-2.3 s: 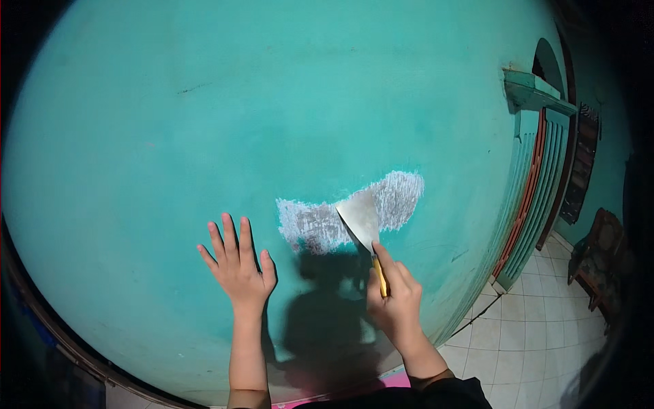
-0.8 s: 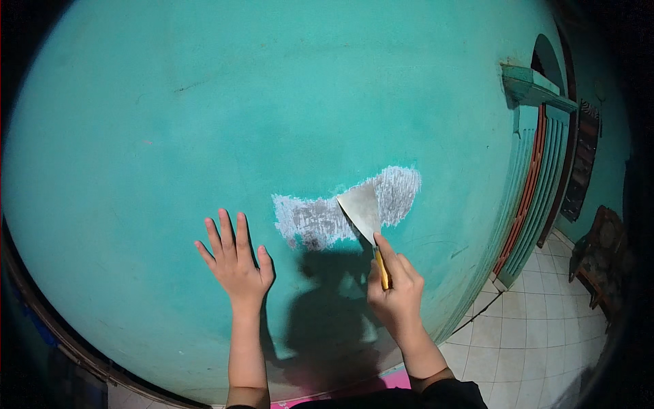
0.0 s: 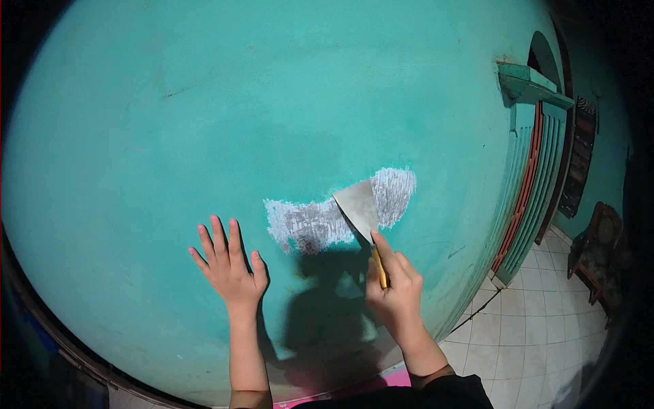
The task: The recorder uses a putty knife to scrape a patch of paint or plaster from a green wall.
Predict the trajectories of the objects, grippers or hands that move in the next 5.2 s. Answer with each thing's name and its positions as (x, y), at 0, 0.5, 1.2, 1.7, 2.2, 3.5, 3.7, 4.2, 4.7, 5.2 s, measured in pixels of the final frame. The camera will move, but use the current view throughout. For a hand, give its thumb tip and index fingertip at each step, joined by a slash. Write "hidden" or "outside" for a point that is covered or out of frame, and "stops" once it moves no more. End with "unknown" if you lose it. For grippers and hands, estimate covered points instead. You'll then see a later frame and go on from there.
putty knife with yellow handle: (365, 226) (367, 229) (364, 227) (368, 231) (369, 227) (376, 226) (383, 233) (393, 217) stops
right hand: (375, 265)/(376, 234) (377, 266)/(376, 235) (372, 263)/(373, 232) (380, 274)/(391, 248) (380, 270)/(384, 241) (381, 267)/(387, 240) (387, 267)/(392, 240) (402, 255)/(404, 227) (395, 257)/(399, 229) (398, 259)/(404, 230)

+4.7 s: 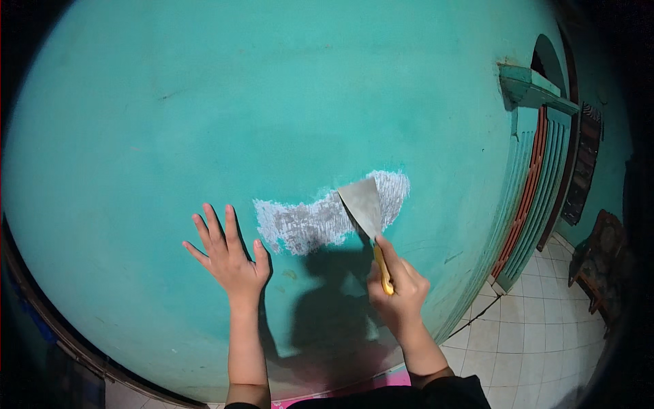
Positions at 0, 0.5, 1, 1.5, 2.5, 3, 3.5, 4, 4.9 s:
putty knife with yellow handle: (370, 227) (374, 224) (378, 227) (380, 219) (388, 225) (387, 221) (383, 217) (384, 217) (381, 226)
right hand: (377, 265)/(380, 236) (379, 267)/(384, 238) (382, 266)/(389, 239) (389, 261)/(393, 236) (392, 261)/(398, 233) (393, 262)/(398, 233) (393, 258)/(396, 232) (393, 259)/(397, 234) (386, 266)/(391, 238)

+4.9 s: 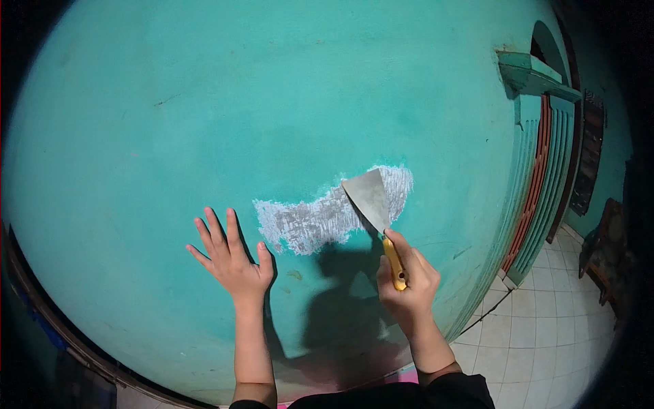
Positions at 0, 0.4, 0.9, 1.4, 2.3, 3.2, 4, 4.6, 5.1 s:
putty knife with yellow handle: (377, 219) (372, 223) (361, 217) (362, 213) (371, 214) (380, 214) (380, 219) (381, 217) (385, 215)
right hand: (384, 261)/(388, 231) (376, 264)/(377, 230) (371, 262)/(368, 231) (369, 261)/(367, 230) (377, 260)/(376, 229) (386, 260)/(384, 229) (386, 262)/(384, 232) (388, 259)/(386, 232) (390, 257)/(389, 227)

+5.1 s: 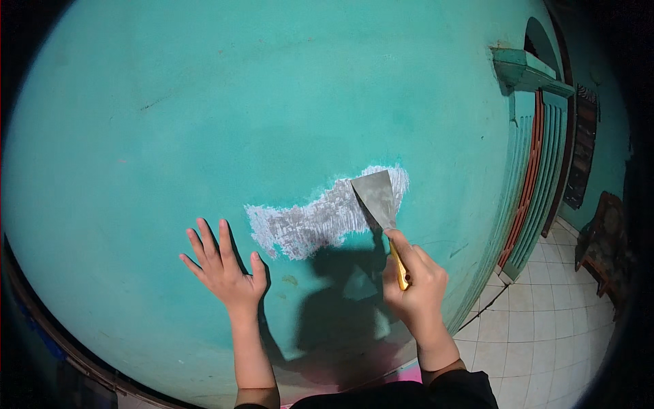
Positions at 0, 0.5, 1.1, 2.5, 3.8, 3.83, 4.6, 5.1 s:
right hand: (391, 263)/(390, 231) (389, 256)/(387, 228) (390, 255)/(387, 225) (392, 253)/(391, 226) (395, 249)/(393, 220) (395, 250)/(394, 220) (391, 252)/(388, 223) (387, 258)/(385, 227)

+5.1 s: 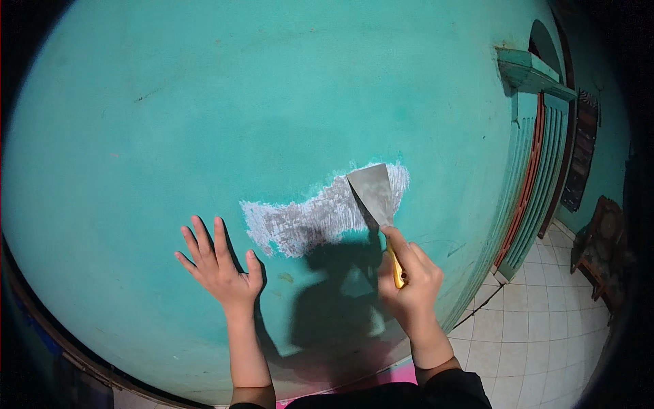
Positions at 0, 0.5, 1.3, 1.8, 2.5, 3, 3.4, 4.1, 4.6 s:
putty knife with yellow handle: (380, 215) (382, 223) (385, 215) (379, 215) (373, 210) (375, 203) (376, 199) (379, 204) (381, 196)
right hand: (388, 262)/(387, 231) (386, 263)/(385, 234) (392, 260)/(391, 230) (384, 257)/(383, 228) (383, 251)/(380, 224) (383, 244)/(380, 215) (382, 241)/(381, 211) (383, 241)/(381, 213) (388, 237)/(387, 207)

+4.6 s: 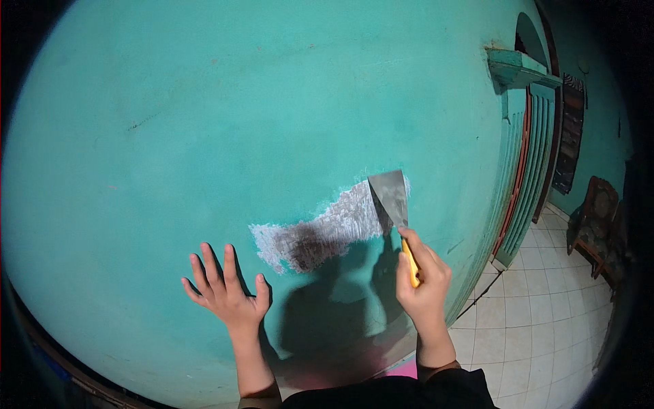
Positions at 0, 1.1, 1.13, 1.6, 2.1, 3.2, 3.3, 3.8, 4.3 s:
putty knife with yellow handle: (398, 219) (410, 218) (410, 218) (416, 220) (412, 221) stops
right hand: (405, 255)/(404, 229) (415, 255)/(416, 228) (416, 256)/(418, 229) (419, 258)/(421, 232) (414, 256)/(417, 228) (410, 256)/(411, 231) stops

